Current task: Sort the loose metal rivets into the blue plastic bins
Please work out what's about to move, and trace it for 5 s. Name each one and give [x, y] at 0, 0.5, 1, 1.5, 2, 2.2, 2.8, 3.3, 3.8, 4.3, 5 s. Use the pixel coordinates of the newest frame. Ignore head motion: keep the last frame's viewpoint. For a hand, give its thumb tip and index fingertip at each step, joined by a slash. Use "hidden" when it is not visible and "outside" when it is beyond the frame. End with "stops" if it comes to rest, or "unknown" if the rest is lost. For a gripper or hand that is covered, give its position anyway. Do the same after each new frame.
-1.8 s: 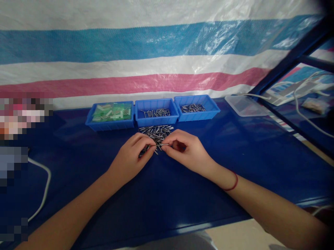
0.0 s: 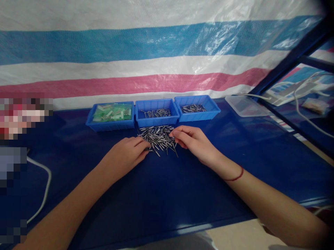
thin metal rivet: hidden hidden [149, 139] [160, 149] [159, 149] [159, 148] [161, 148] hidden hidden hidden hidden
left hand: [147, 151]/[149, 149] [143, 143]/[147, 138] [146, 142]/[151, 139] [158, 150]/[157, 139] [157, 149]/[157, 148] [156, 148]/[156, 147] [157, 152]/[157, 152] [139, 154]/[136, 146] [143, 155]/[141, 156] [145, 147]/[145, 150] [156, 149]/[158, 146]
right hand: [174, 133]/[169, 138] [172, 136]/[168, 141] [167, 142]/[167, 149] [160, 156]/[160, 159] [160, 156]/[159, 157] [161, 152]/[161, 154] [165, 150]/[167, 155] [198, 105]/[197, 110] [175, 129]/[175, 127] [167, 146]/[164, 144] [165, 150]/[164, 148]

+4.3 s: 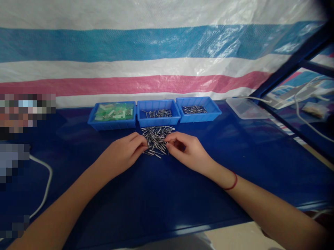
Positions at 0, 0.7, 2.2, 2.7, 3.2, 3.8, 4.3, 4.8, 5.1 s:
left hand: [146, 147]/[146, 150] [158, 148]/[160, 146] [145, 152]/[146, 151] [143, 150]/[144, 154] [162, 152]/[163, 154] [163, 154]/[163, 151] [160, 152]/[158, 150] [148, 149]/[149, 147] [147, 154]/[147, 154]
right hand: [168, 146]/[165, 144] [167, 149]/[166, 148] [197, 112]/[195, 112] [178, 131]/[176, 131] [167, 153]/[164, 149] [168, 151]/[164, 149] [165, 152]/[162, 152] [200, 109]/[193, 111] [189, 117]/[182, 122]

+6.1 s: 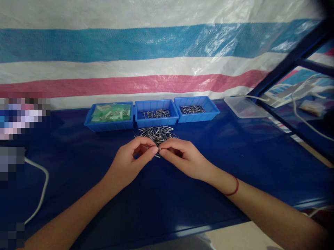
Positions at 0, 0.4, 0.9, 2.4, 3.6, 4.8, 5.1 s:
right hand: [161, 153]/[158, 155] [161, 154]/[158, 154] [165, 149]/[164, 148] [168, 144]/[165, 141] [164, 150]/[160, 149] [163, 153]/[161, 153] [161, 152]/[160, 156]

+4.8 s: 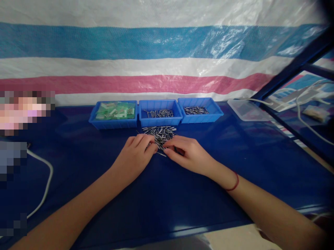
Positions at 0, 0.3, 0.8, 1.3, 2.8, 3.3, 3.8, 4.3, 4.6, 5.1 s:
left hand: [156, 151]/[155, 151] [161, 152]/[159, 142] [159, 148]/[159, 149] [159, 150]/[158, 148] [147, 149]/[149, 148] [150, 149]/[152, 148] [151, 149]/[148, 150] [150, 147]/[151, 148] [152, 149]/[151, 146] [151, 146]/[147, 143]
right hand: [166, 152]/[164, 152] [165, 151]/[163, 155] [165, 153]/[162, 153] [167, 150]/[164, 148] [191, 122]/[190, 121] [177, 135]/[173, 137] [155, 147]/[151, 148] [156, 147]/[154, 148] [156, 151]/[153, 151] [158, 149]/[154, 149]

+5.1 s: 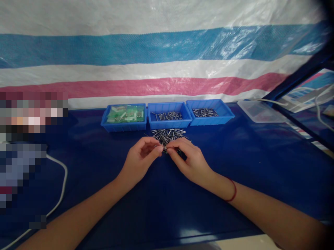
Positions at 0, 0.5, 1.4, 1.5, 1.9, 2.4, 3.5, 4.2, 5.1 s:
thin metal rivet: [164, 147] [164, 148] [170, 148] [171, 149] [190, 116] hidden hidden hidden hidden
left hand: [163, 149]/[158, 145] [163, 150]/[162, 148] [165, 152]/[166, 151] [166, 153]/[167, 153] [156, 144]/[157, 140] [159, 151]/[163, 148] [162, 150]/[161, 150] [164, 153]/[166, 151] [161, 150]/[164, 146]
right hand: [170, 151]/[166, 152] [169, 152]/[165, 153] [173, 150]/[173, 150] [174, 151]/[174, 152] [199, 117]/[196, 125] [195, 122]/[191, 121] [167, 159]/[165, 154] [169, 157]/[166, 158] [175, 145]/[179, 154]

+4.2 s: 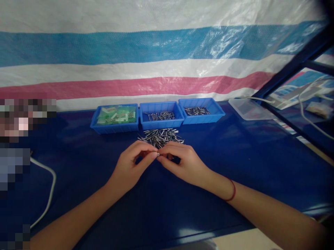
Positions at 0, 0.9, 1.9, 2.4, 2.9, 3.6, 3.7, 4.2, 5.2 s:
thin metal rivet: hidden hidden [155, 150] [159, 155] [155, 156] [190, 111] hidden hidden hidden
left hand: [155, 154]/[157, 153] [152, 152]/[156, 147] [152, 151]/[154, 150] [159, 159]/[160, 155] [158, 159]/[157, 157] [146, 148]/[147, 139] [144, 147]/[146, 138] [146, 147]/[147, 146] [160, 159]/[160, 157]
right hand: [160, 159]/[157, 159] [165, 146]/[170, 155] [160, 158]/[158, 153] [163, 156]/[159, 154] [163, 156]/[160, 155] [195, 112]/[190, 115] [200, 109]/[195, 116] [171, 134]/[171, 144] [162, 153]/[162, 153]

